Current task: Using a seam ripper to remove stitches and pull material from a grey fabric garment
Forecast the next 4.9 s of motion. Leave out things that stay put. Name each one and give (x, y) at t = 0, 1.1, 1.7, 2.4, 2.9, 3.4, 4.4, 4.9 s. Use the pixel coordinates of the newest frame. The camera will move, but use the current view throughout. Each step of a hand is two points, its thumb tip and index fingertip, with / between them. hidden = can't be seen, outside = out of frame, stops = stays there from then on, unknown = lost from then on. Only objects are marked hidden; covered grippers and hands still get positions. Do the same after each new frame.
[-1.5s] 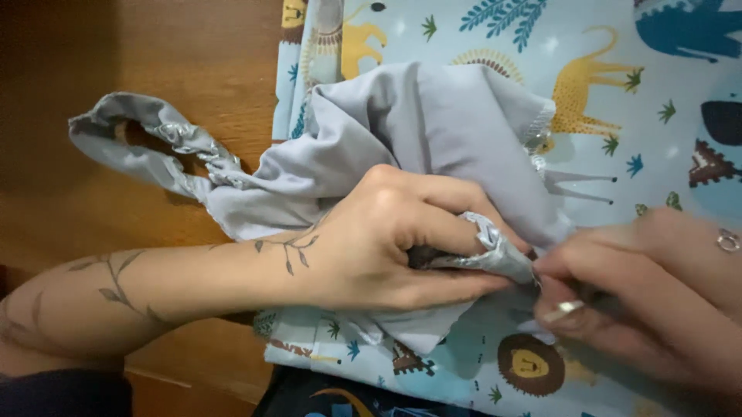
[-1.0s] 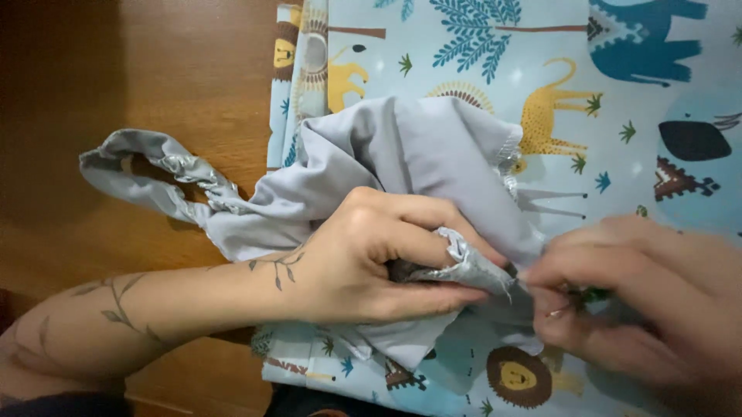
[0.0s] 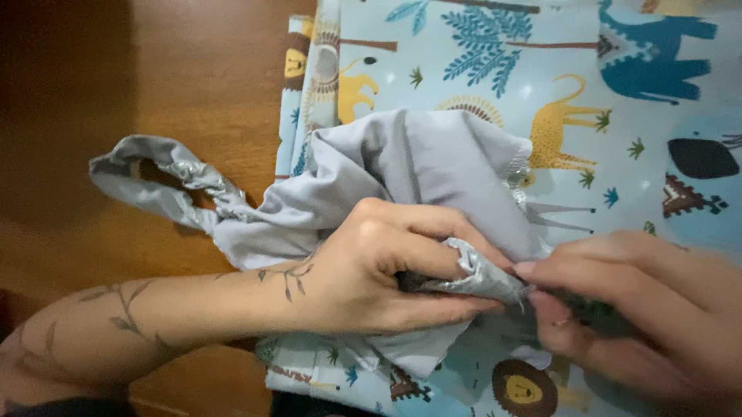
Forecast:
grey fabric garment: (383, 188) (383, 192) (385, 197) (383, 196) (380, 198) (384, 202) (383, 202) (382, 223)
green-handled seam ripper: (591, 309) (567, 341) (603, 322) (571, 315) (560, 344) (625, 304) (613, 320) (617, 361)
left hand: (490, 310)/(494, 295) (490, 315)/(495, 301) (488, 318)/(503, 302) (484, 319)/(497, 303) (485, 318)/(481, 308) (488, 330)/(496, 309) (488, 317)/(495, 304) (453, 342)/(500, 348)
right hand: (540, 310)/(524, 262) (563, 340)/(552, 275) (558, 324)/(551, 278) (531, 325)/(532, 278) (553, 329)/(545, 268) (552, 318)/(564, 277) (554, 303)/(553, 269) unknown

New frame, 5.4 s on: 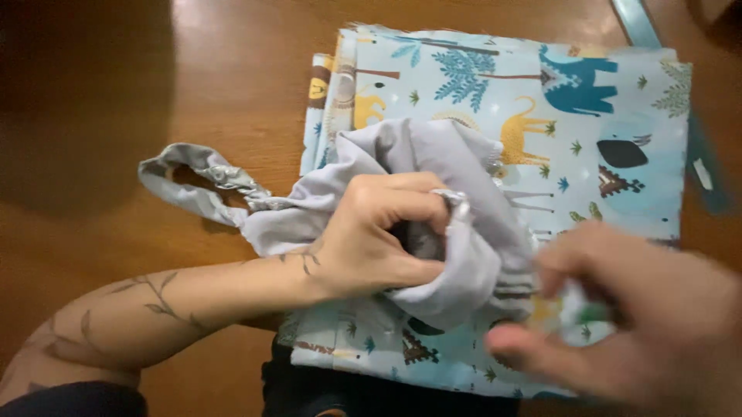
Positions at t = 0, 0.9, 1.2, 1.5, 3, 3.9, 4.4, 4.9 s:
grey fabric garment: (400, 168) (390, 147) (399, 161) (401, 168) (393, 167) (385, 169) (389, 162) (393, 165)
green-handled seam ripper: (589, 313) (595, 264) (597, 252) (598, 263) (551, 254) hidden hidden hidden
left hand: (458, 253)/(437, 244) (446, 253)/(465, 190) (434, 268)/(468, 214) (432, 277)/(431, 249) (436, 222)/(459, 196) (458, 257)/(459, 235) (447, 236)/(456, 206) (448, 238)/(458, 208)
right hand: (497, 331)/(563, 303) (543, 238)/(528, 250) (571, 262)/(568, 297) (550, 276)/(543, 291) (507, 246)/(510, 225) (485, 243)/(473, 237) unknown

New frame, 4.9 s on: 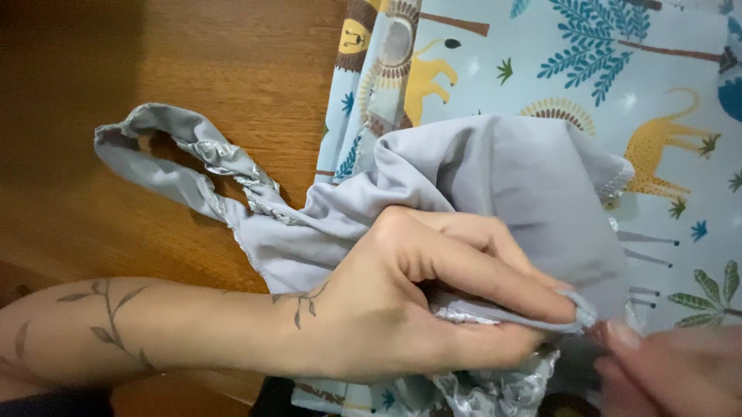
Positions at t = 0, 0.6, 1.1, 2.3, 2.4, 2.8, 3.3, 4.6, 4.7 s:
green-handled seam ripper: hidden hidden (594, 326) (589, 324) (587, 322) (616, 326) hidden (626, 355) (625, 354)
left hand: (535, 343)/(564, 303) (533, 339)/(559, 305) (530, 337)/(565, 298) (535, 332)/(568, 301) (537, 333)/(569, 302) (531, 319)/(564, 293) (523, 318)/(553, 310) (528, 313)/(553, 295) (528, 313)/(554, 294)
right hand: (606, 340)/(614, 356) (643, 395)/(601, 331) (621, 352)/(595, 320) (602, 341)/(585, 312) (600, 339)/(587, 313) (605, 327)/(599, 302) (603, 338)/(580, 336) (580, 343)/(612, 327) (578, 341)/(613, 327)

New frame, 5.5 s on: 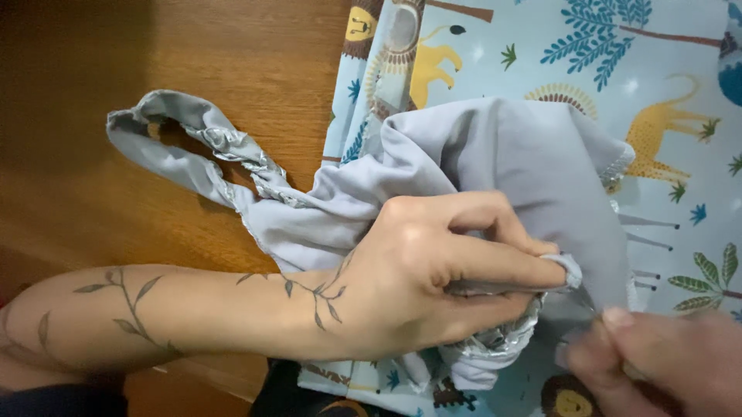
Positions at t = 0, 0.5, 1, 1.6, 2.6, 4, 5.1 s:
grey fabric garment: (458, 181) (458, 183) (461, 184) (458, 186) (455, 187) (462, 195) (459, 198)
green-handled seam ripper: (603, 321) (601, 321) (599, 343) (608, 334) (657, 379) (584, 343) (594, 341)
left hand: (534, 291)/(558, 276) (532, 293)/(556, 280) (534, 298)/(557, 288) (534, 307)/(557, 285) (555, 340)/(574, 326) (556, 354)/(561, 335) (554, 346)/(564, 333)
right hand: (590, 326)/(615, 335) (588, 323)/(612, 355) (602, 331)/(641, 410) (609, 313)/(624, 341) (587, 333)/(563, 326) (600, 370)/(585, 365) (606, 353)/(566, 338)

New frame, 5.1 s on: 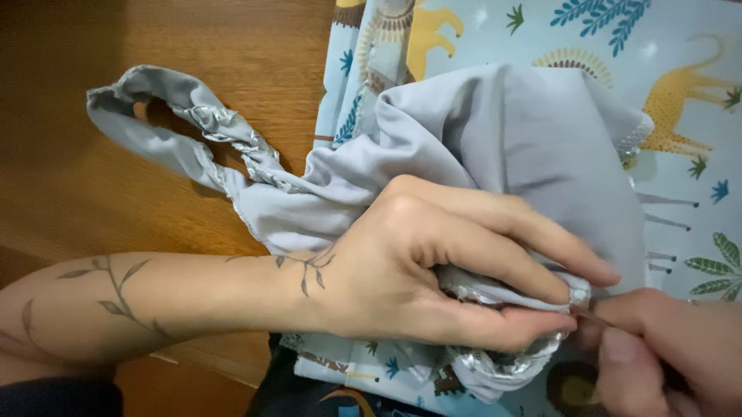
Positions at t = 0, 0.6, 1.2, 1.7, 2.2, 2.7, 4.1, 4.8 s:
green-handled seam ripper: (603, 323) (598, 323) (603, 319) (596, 319) (595, 312) (596, 316) (724, 340) (692, 377)
left hand: (560, 325)/(571, 311) (557, 321)/(571, 303) (559, 324)/(568, 304) (559, 323)/(569, 306) (555, 305)/(568, 293) (555, 307)/(570, 297) (555, 324)/(563, 304) (551, 316)/(565, 297)
right hand: (616, 335)/(572, 320) (609, 330)/(582, 332) (610, 328)/(583, 336) (602, 327)/(579, 329) (618, 334)/(586, 339) (608, 339)/(603, 350) (614, 315)/(627, 289) (617, 302)/(601, 279)

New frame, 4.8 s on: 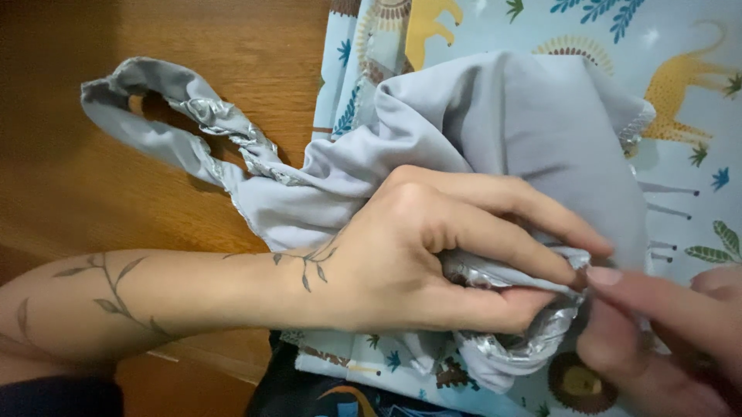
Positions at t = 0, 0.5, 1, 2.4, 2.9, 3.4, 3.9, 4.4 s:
grey fabric garment: (461, 162) (462, 165) (458, 166) (522, 175) (543, 204) (504, 156) (462, 138) (466, 159)
green-handled seam ripper: (696, 365) (659, 356) (670, 316) hidden hidden outside outside (681, 313)
left hand: (558, 304)/(571, 284) (559, 309)/(576, 283) (553, 305)/(584, 279) (579, 306)/(610, 296) (577, 302)/(609, 293) (586, 304)/(617, 286) (590, 293)/(623, 246) (597, 286)/(610, 280)
right hand: (620, 292)/(604, 270) (607, 316)/(598, 252) (613, 276)/(606, 264) unknown

